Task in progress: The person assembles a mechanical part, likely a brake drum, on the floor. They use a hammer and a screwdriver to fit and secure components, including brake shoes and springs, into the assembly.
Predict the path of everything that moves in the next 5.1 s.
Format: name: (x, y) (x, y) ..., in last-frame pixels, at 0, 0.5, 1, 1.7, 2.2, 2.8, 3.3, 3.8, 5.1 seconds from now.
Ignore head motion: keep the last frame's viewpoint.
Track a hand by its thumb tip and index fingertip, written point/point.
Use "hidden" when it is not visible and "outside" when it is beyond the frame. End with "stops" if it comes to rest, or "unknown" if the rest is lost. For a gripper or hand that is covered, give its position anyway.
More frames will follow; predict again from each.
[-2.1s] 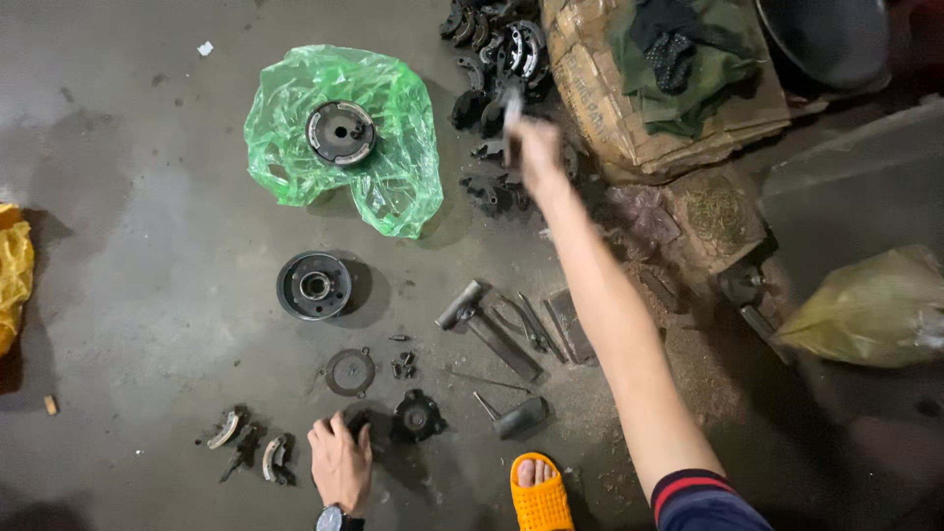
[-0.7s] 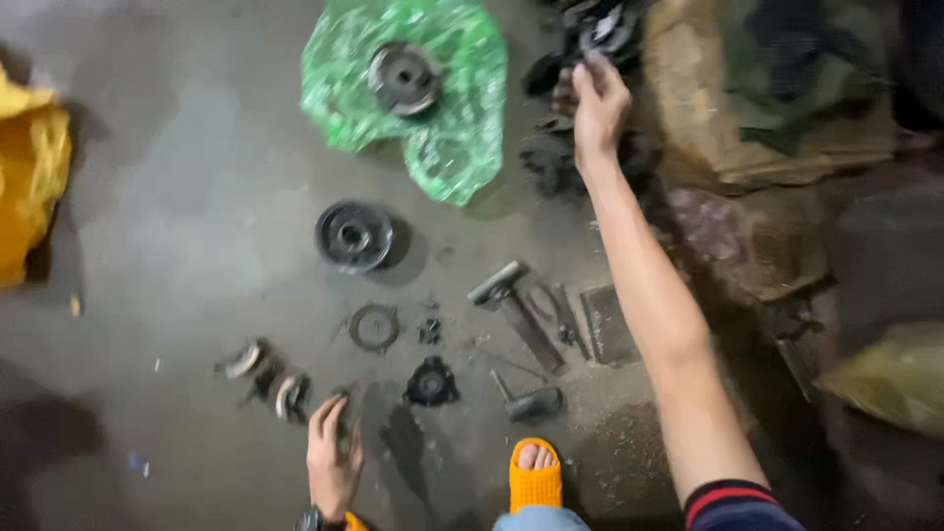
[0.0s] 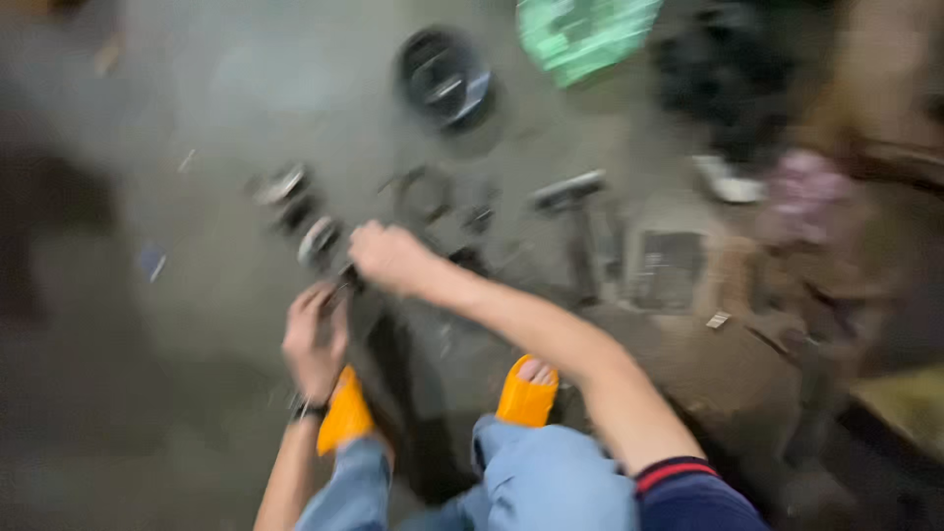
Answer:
black round clutch hub plate: (466, 265) (466, 265) (466, 265) (466, 265) (466, 265) (458, 277) (419, 296) stops
curved brake shoe with pale lining: (319, 240) (319, 240) (319, 240) (420, 330) (461, 356) (482, 303) (420, 334) (422, 329) (457, 306)
curved brake shoe with pale lining: (295, 211) (295, 211) (295, 211) (295, 211) (295, 211) (295, 211) (295, 211) (408, 302) (395, 264)
dark worn brake shoe: (348, 277) outside hidden hidden hidden hidden hidden hidden hidden
left hand: (340, 307)/(331, 288) (349, 280)/(347, 267) (330, 276)/(323, 274) (408, 335)/(409, 302) (467, 349)/(458, 358) (442, 284)/(437, 276) (341, 250)/(331, 233) (379, 300)/(378, 307) (356, 261)/(321, 230)
right hand: (362, 262)/(363, 252) outside (604, 201)/(606, 196) (443, 337)/(443, 315) (464, 365)/(464, 348) (477, 300)/(483, 296) (418, 313)/(412, 307) (433, 335)/(429, 310) (456, 307)/(456, 300)

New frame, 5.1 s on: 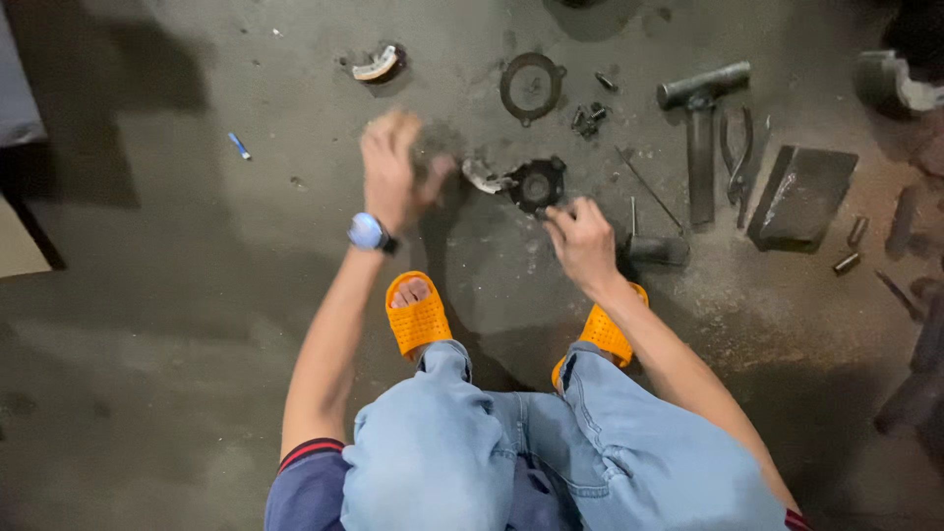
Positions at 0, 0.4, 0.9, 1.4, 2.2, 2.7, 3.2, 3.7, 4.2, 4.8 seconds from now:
curved brake shoe with pale lining: (552, 221) (542, 244) stops
curved brake shoe with pale lining: (376, 65) (439, 130) (556, 262) (586, 197) (581, 204) stops
small black rubber damper: hidden hidden hidden (587, 133) (587, 133) (554, 178) (540, 172) hidden hidden hidden
small black rubber damper: hidden hidden hidden hidden hidden (600, 145) (600, 145) (600, 148) (551, 211) (554, 213)
left hand: (451, 159)/(420, 117) (432, 133)/(428, 153) (539, 268)/(530, 275) (505, 197)/(510, 190) (493, 231)/(497, 226) (503, 239)/(506, 233) (501, 246)/(504, 239) (509, 251)/(512, 248) stops
right hand: (550, 222)/(551, 214) (553, 225)/(553, 213) (553, 263)/(554, 247) (572, 195)/(577, 187) (592, 142)/(593, 124) (556, 184)/(555, 177) (539, 176)/(542, 169) (596, 153)/(601, 153) (549, 219)/(551, 214) (552, 220)/(557, 214)

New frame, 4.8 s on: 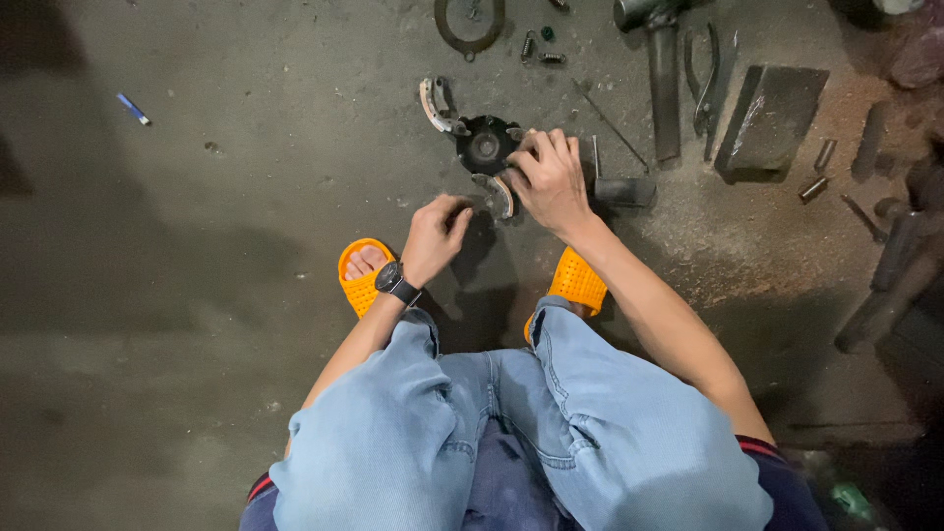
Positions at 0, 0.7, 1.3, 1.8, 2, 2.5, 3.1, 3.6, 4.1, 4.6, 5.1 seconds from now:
curved brake shoe with pale lining: (500, 195) (500, 195) (500, 195) (500, 195) (500, 195) (500, 195) (500, 195) (500, 195) (500, 195) (493, 187) (486, 179)
curved brake shoe with pale lining: (437, 108) (437, 108) (437, 108) (437, 108) (437, 108) (478, 94) (487, 103) (491, 111) (461, 150) (459, 130) (457, 109)
curved brake shoe with pale lining: (536, 146) (536, 146) (536, 146) (536, 146) (536, 146) (536, 144) (536, 141) (538, 135) (518, 124) (486, 103) (518, 126)
small black rubber damper: (547, 32) (547, 32) (462, 156) (465, 158) hidden hidden hidden hidden hidden hidden hidden
left hand: (469, 207)/(472, 203) (470, 211)/(474, 207) (464, 206)/(467, 201) (461, 210)/(461, 205) (437, 173)/(432, 156) (468, 117)/(471, 66) (473, 124)/(479, 65) (480, 133)/(481, 108) (460, 193)/(459, 126) (482, 194)/(487, 111) (459, 193)/(463, 107)
right hand: (509, 167)/(514, 161) (552, 44)/(560, 22) (468, 161)/(461, 154) (463, 168)/(466, 155) (468, 163)/(468, 152) (492, 129)/(509, 121) (535, 147)/(544, 135) (537, 148)/(545, 134) (534, 132)/(540, 127) (513, 115)/(509, 77) (527, 140)/(534, 144)

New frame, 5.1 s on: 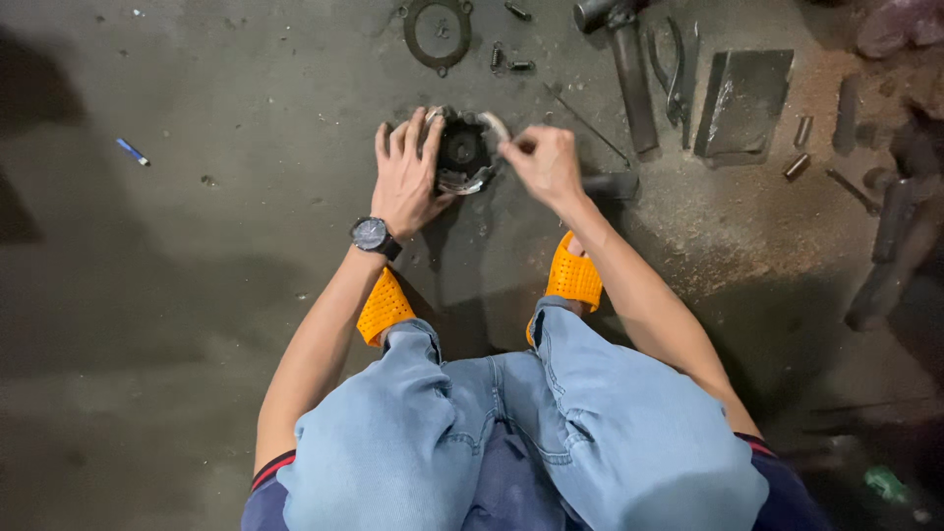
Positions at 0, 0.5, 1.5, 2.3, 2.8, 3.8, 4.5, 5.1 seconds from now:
black round clutch hub plate: (462, 149) (467, 153) (508, 194) (449, 145) (450, 132) (450, 132) (448, 165) (453, 122)
curved brake shoe with pale lining: (469, 183) (470, 182) (476, 243) (448, 182) (432, 146) stops
curved brake shoe with pale lining: (437, 119) (443, 126) (485, 138) (435, 120) (485, 117) stops
curved brake shoe with pale lining: (496, 130) (495, 136) (566, 195) (507, 147) (481, 125) (481, 125) (452, 136) (435, 93)
small dark coil spring: (521, 65) (521, 65) (521, 65) (521, 65) (520, 75) (479, 148) hidden hidden
small dark coil spring: (496, 56) (496, 56) (496, 56) (496, 56) (496, 56) (496, 56) (496, 56) (481, 131)
left hand: (447, 201)/(441, 117) (455, 195)/(458, 129) (512, 253)/(447, 128) (430, 205)/(408, 143) (421, 197)/(410, 169) (459, 163)/(455, 163) (480, 196)/(422, 140) (461, 169)/(463, 144)
right hand: (507, 142)/(514, 146) (497, 152)/(504, 157) (584, 178)/(514, 118) (442, 182)/(430, 104) (521, 86)/(525, 81) (496, 142)/(489, 134) (493, 166)/(488, 158) (485, 136)/(484, 128)

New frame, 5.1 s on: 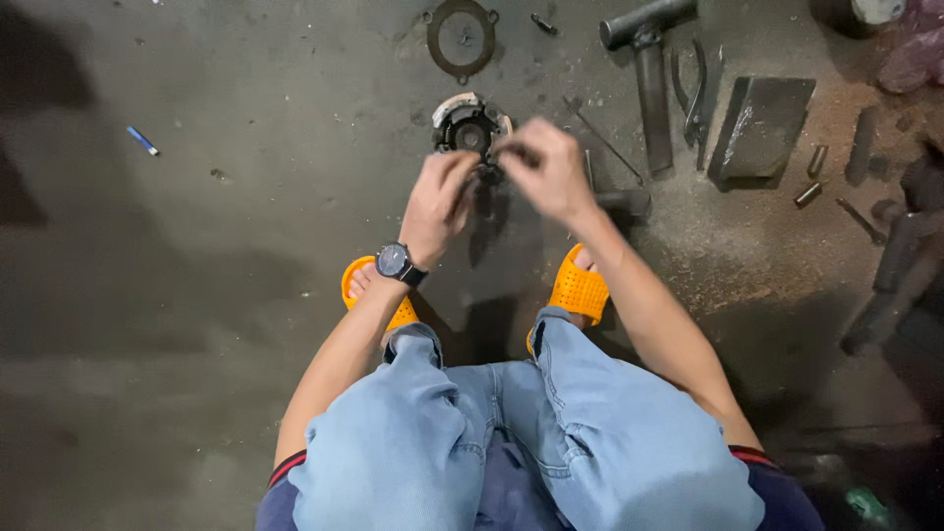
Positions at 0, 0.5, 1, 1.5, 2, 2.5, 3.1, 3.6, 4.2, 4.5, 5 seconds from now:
black round clutch hub plate: (470, 136) (470, 136) (470, 136) (476, 164) (492, 128) (492, 128) (492, 128) (498, 154) (479, 204) (481, 203) (486, 201)
curved brake shoe with pale lining: (454, 165) (454, 165) (454, 165) (454, 165) (454, 165) (454, 165) (454, 165) (522, 162) (508, 204) stops
curved brake shoe with pale lining: (501, 130) (501, 130) (501, 130) (483, 139) (486, 96) (486, 96) (486, 96) (486, 96) (486, 96) (472, 176) (477, 174)
curved brake shoe with pale lining: (456, 106) (456, 106) (456, 106) (456, 106) (456, 106) (456, 106) (456, 106) (456, 106) (456, 106) (473, 232) (472, 228)
thin metal screwdriver: (605, 140) (605, 140) (605, 140) (605, 140) (605, 140) (605, 140) (591, 127) (641, 147) (495, 204) (484, 209) (480, 219)
small dark coil spring: (499, 148) (494, 183) (479, 162) hidden hidden hidden hidden hidden hidden hidden hidden
small dark coil spring: (543, 24) (543, 24) (543, 24) (543, 24) (537, 70) (510, 210) (488, 156) hidden hidden hidden hidden
left hand: (475, 184)/(480, 160) (483, 193)/(485, 187) (472, 170)/(467, 167) (499, 201)/(464, 131) (483, 169)/(479, 136) (500, 217)/(505, 210) (487, 161)/(485, 157) (483, 194)/(509, 111) (433, 207)/(422, 181) (469, 215)/(457, 172) (472, 208)/(460, 177)
right hand: (502, 153)/(502, 145) (506, 179)/(505, 173) (521, 151)/(520, 154) (516, 157)/(514, 152) (528, 79)/(529, 80) (524, 202)/(520, 198) (604, 145)/(619, 143) (637, 153)/(629, 137) (512, 205)/(527, 212) (501, 219)/(502, 223) (489, 234)/(479, 237)

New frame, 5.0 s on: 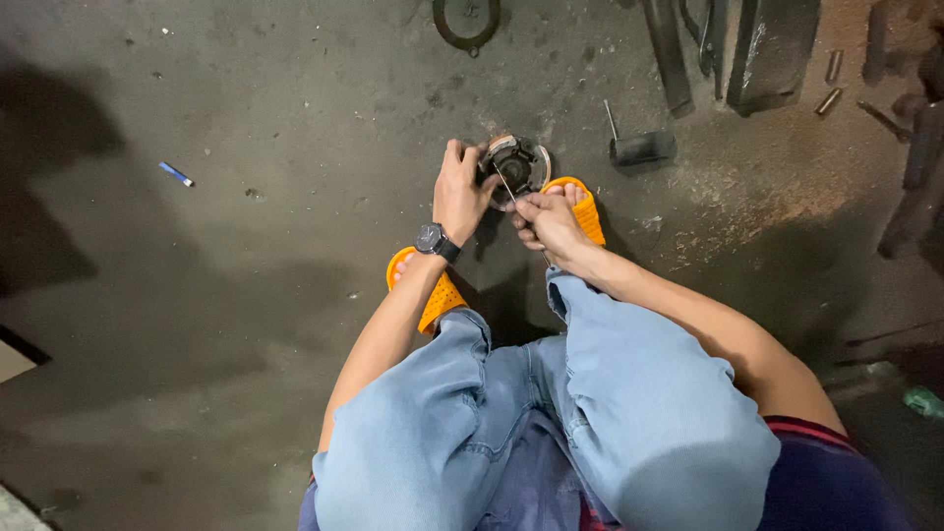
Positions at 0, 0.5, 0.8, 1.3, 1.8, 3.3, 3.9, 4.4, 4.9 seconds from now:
curved brake shoe with pale lining: (541, 165) (536, 153) (528, 152) (515, 150) (502, 147) hidden hidden (527, 200) (522, 194)
curved brake shoe with pale lining: (500, 145) (497, 145) (500, 157) (507, 179) (513, 200) (515, 193) (536, 174) (554, 157) (558, 154)
curved brake shoe with pale lining: (504, 199) (484, 176) (493, 182) (529, 183) (570, 185) (525, 139) (531, 158) (536, 175) (525, 140)
thin metal screwdriver: (509, 189) (506, 182) (514, 177) (528, 167) (543, 157) hidden (570, 156) (529, 169) (522, 178)
left hand: (499, 179)/(483, 150) (498, 169)/(480, 156) (494, 167)/(478, 160) (516, 207)/(543, 155) (496, 194)/(483, 148) (496, 160)/(485, 158) (527, 186)/(511, 127) (511, 190)/(494, 152) (516, 175)/(498, 154)
right hand: (519, 202)/(509, 207) (511, 190)/(506, 197) (504, 160)/(511, 165) (622, 126)/(631, 143) (560, 154)/(568, 158) (508, 141)/(508, 137) (597, 161)/(602, 163) (546, 171)/(553, 172) (536, 195)/(531, 196)

